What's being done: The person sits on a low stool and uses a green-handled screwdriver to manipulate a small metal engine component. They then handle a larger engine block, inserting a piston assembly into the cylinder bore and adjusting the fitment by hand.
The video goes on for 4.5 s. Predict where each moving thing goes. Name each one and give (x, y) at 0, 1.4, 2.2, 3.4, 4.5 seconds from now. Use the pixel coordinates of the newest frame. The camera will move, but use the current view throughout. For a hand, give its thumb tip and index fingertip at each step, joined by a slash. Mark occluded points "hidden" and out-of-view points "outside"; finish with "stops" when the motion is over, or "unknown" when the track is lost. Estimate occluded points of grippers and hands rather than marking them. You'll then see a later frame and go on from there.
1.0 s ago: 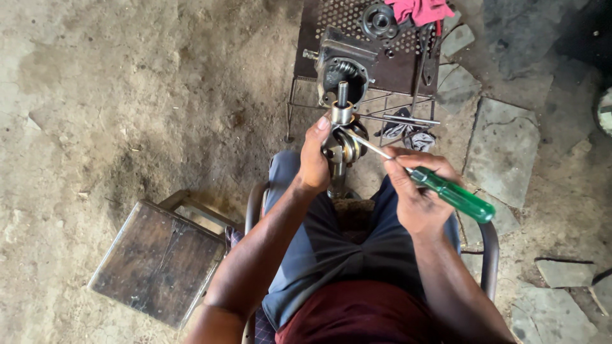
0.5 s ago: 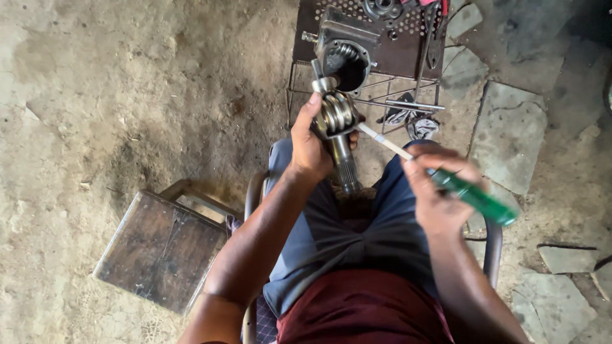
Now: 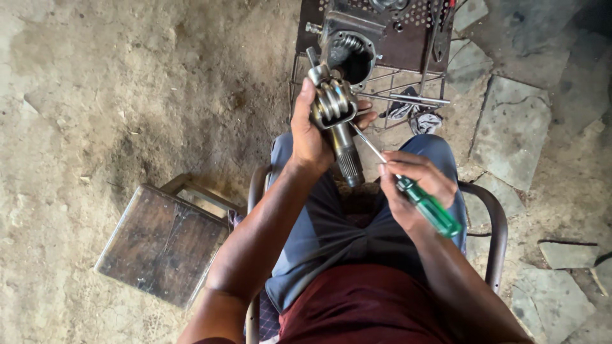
green-handled screwdriver: (410, 187) (411, 206) (388, 187) (400, 200) (392, 189)
metal splined shaft with roller head: (336, 117) (321, 100) (310, 97) (314, 98) (320, 97)
left hand: (301, 83)/(349, 87) (292, 71)/(325, 72) (268, 74)/(309, 69) (283, 72)/(315, 69) (295, 68)/(316, 72)
right hand: (381, 165)/(389, 165) (380, 180)/(389, 180) (361, 167)/(369, 162) (366, 174)/(378, 172) (367, 170)/(379, 169)

